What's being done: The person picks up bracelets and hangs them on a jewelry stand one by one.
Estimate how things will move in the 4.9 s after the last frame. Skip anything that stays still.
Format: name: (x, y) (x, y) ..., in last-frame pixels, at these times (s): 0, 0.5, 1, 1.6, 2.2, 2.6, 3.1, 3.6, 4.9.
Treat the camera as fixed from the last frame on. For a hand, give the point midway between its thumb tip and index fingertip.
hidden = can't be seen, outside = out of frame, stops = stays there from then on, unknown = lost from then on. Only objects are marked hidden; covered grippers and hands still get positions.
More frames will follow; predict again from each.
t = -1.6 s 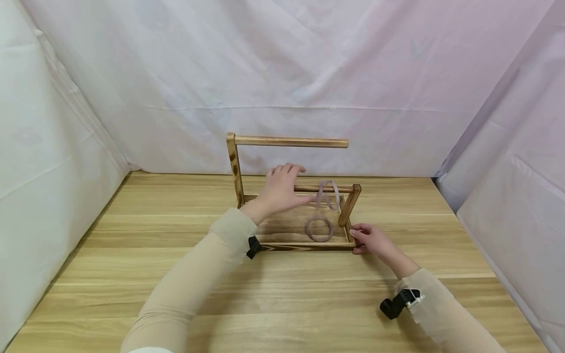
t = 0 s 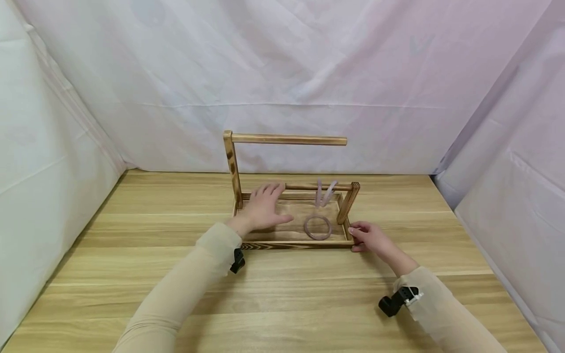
translucent mauve bangle: (317, 227) (317, 227) (317, 227) (317, 227) (317, 227) (319, 227) (315, 224) (308, 221) (289, 203)
left hand: (290, 200) (299, 211) (312, 219) (321, 224) (328, 227) (329, 228) (324, 226) (315, 221) (293, 202)

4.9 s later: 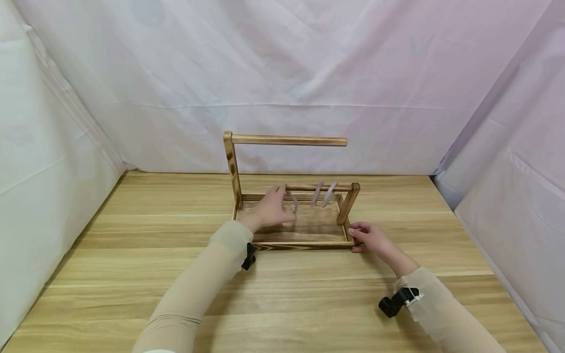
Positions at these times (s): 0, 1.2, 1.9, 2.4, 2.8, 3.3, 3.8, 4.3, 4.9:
translucent mauve bangle: (289, 204) (277, 194) (277, 192) (275, 191) (273, 191) (273, 189) (275, 189) (278, 188) (284, 185)
left hand: (293, 202) (283, 194) (281, 191) (280, 189) (277, 189) (278, 188) (279, 187) (282, 187) (288, 184)

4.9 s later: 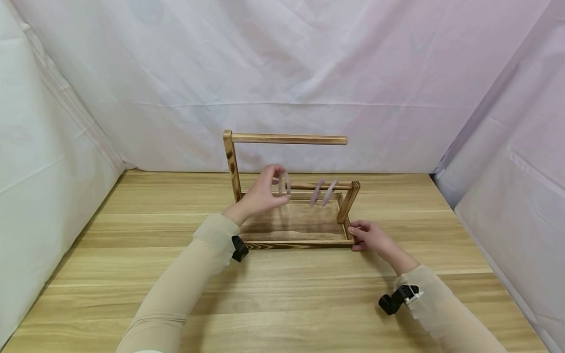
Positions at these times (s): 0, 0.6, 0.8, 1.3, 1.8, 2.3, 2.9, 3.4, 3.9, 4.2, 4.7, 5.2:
translucent mauve bangle: (284, 184) (288, 183) (289, 183) (293, 182) (297, 182) (301, 182) (303, 183) (304, 185) (304, 186) (304, 187) stops
left hand: (288, 183) (293, 181) (294, 181) (297, 181) (302, 180) (306, 180) (308, 182) stops

